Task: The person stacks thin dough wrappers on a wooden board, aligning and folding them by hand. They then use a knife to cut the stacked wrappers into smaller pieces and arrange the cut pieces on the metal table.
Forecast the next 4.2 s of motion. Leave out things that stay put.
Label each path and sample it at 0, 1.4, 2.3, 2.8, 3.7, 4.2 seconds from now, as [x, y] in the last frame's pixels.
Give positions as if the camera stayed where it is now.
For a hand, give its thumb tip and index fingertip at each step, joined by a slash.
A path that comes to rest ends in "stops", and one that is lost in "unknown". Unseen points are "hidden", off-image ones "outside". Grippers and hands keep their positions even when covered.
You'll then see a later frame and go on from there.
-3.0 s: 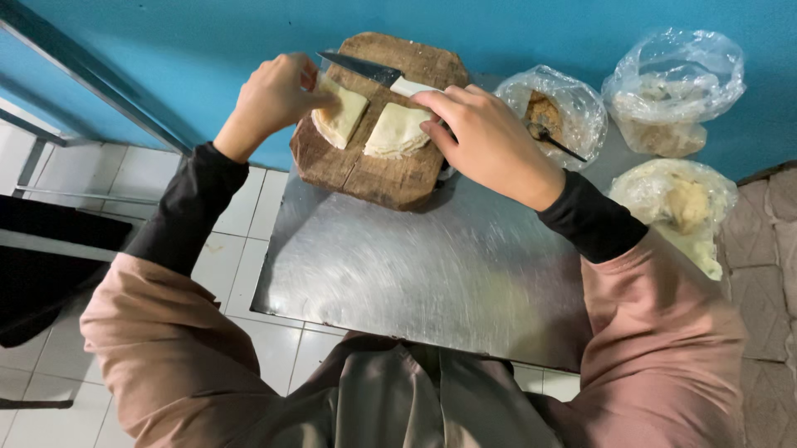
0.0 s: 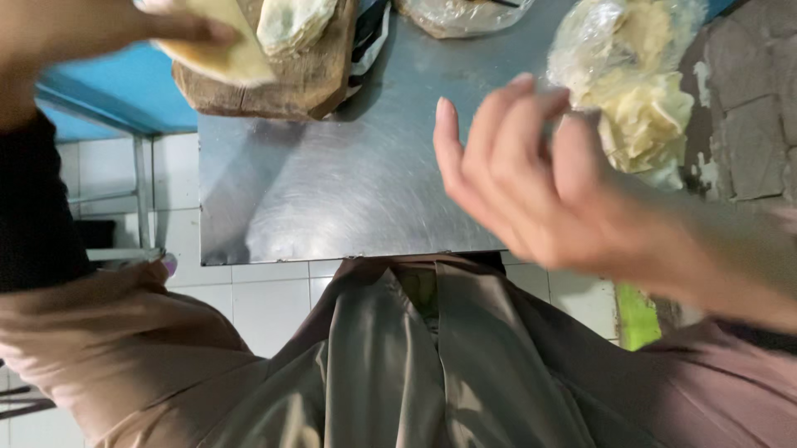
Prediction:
stack of quarter-circle dough wrappers: [218, 44] [456, 133] [446, 117] [454, 136] [485, 240] [482, 236]
left hand: [234, 46]/[226, 9] [457, 171]/[469, 127] [452, 158]/[464, 108] [450, 142]/[466, 116] [471, 240]/[492, 225] [469, 237]/[490, 222]
right hand: [499, 101]/[433, 80] [479, 166]/[471, 149] [472, 151]/[469, 134] [481, 111]/[471, 94] [473, 122]/[458, 104] [481, 100]/[487, 88]

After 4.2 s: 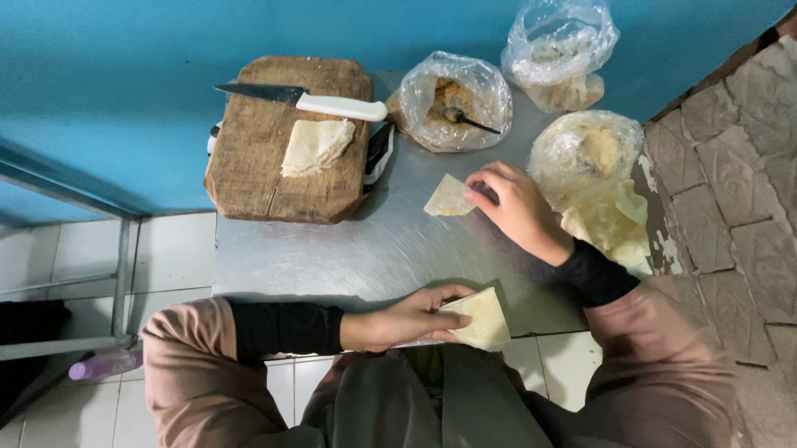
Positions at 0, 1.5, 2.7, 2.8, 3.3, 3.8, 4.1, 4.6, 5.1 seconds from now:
stack of quarter-circle dough wrappers: [479, 319] [447, 234] [420, 277] stops
single thin dough wrapper: hidden [465, 198] [448, 197] [450, 193] [448, 198] [449, 203] [451, 204] [451, 202] [457, 209]
left hand: [467, 319]/[484, 303] [438, 249]/[447, 218] [434, 211]/[433, 207] [431, 204]/[431, 199] [438, 193]/[433, 192] [439, 199]/[432, 177] [419, 203]/[418, 193] [421, 228]/[423, 218] [420, 234]/[423, 225]
right hand: [468, 194]/[473, 184] [482, 183]/[472, 175] [478, 190]/[467, 186] [479, 187]/[467, 183] [467, 201]/[473, 195] [463, 210]/[469, 200] [475, 196]/[481, 188] [469, 222]/[472, 213] [476, 206]/[479, 198]

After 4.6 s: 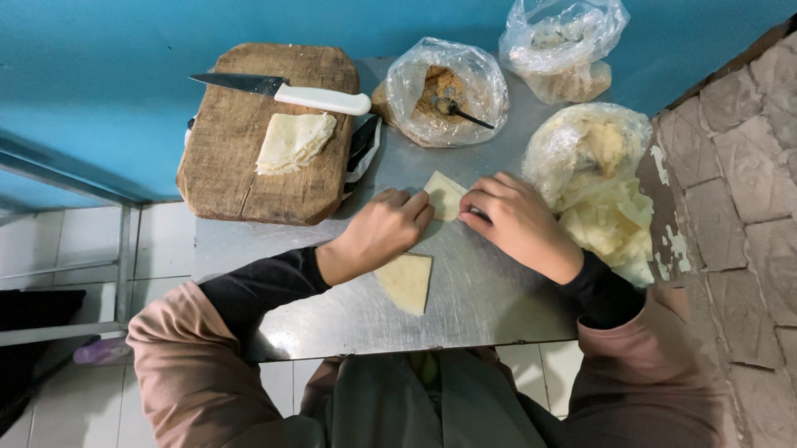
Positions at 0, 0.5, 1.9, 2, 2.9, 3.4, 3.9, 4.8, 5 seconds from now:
left hand: [414, 223]/[417, 214] [413, 230]/[416, 221] [423, 233]/[418, 224] [438, 238]/[437, 223] outside [520, 415]/[524, 420] [270, 425]/[298, 447] [234, 424]/[307, 444] [310, 384]/[349, 431]
right hand: [464, 218]/[468, 209] [471, 202]/[474, 194] [468, 218]/[467, 205] [469, 217]/[467, 205] [469, 280]/[468, 267] [407, 242]/[401, 231] [391, 242]/[385, 226] [368, 227]/[365, 215] [364, 219]/[361, 212]

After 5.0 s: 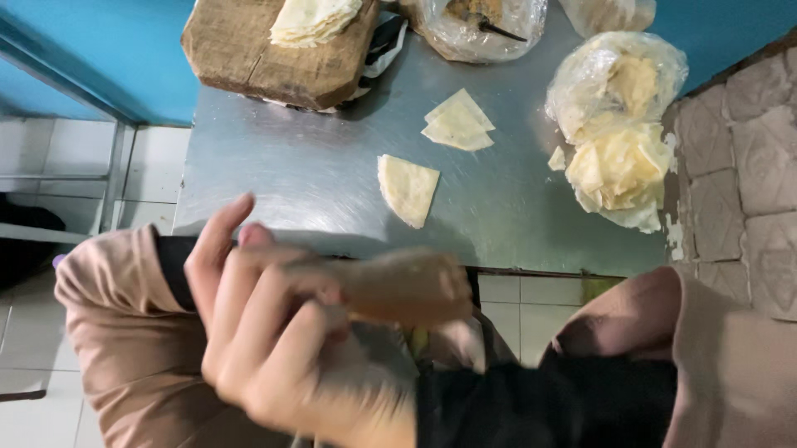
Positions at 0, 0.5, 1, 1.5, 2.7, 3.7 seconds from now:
stack of quarter-circle dough wrappers: [407, 188] [407, 188] [406, 199] [408, 204] [412, 207] [405, 190]
single thin dough wrapper: hidden hidden hidden hidden [418, 186] [459, 116]
left hand: [305, 246]/[339, 306] [396, 195]/[397, 164] [387, 202]/[402, 191] [391, 211]/[401, 192] [413, 197]/[420, 149] [472, 93]/[479, 76]
right hand: [386, 74]/[386, 55] [427, 171]/[428, 161] [425, 224]/[425, 213] [429, 225]/[426, 216] [437, 169]/[438, 162] [500, 95]/[480, 88]

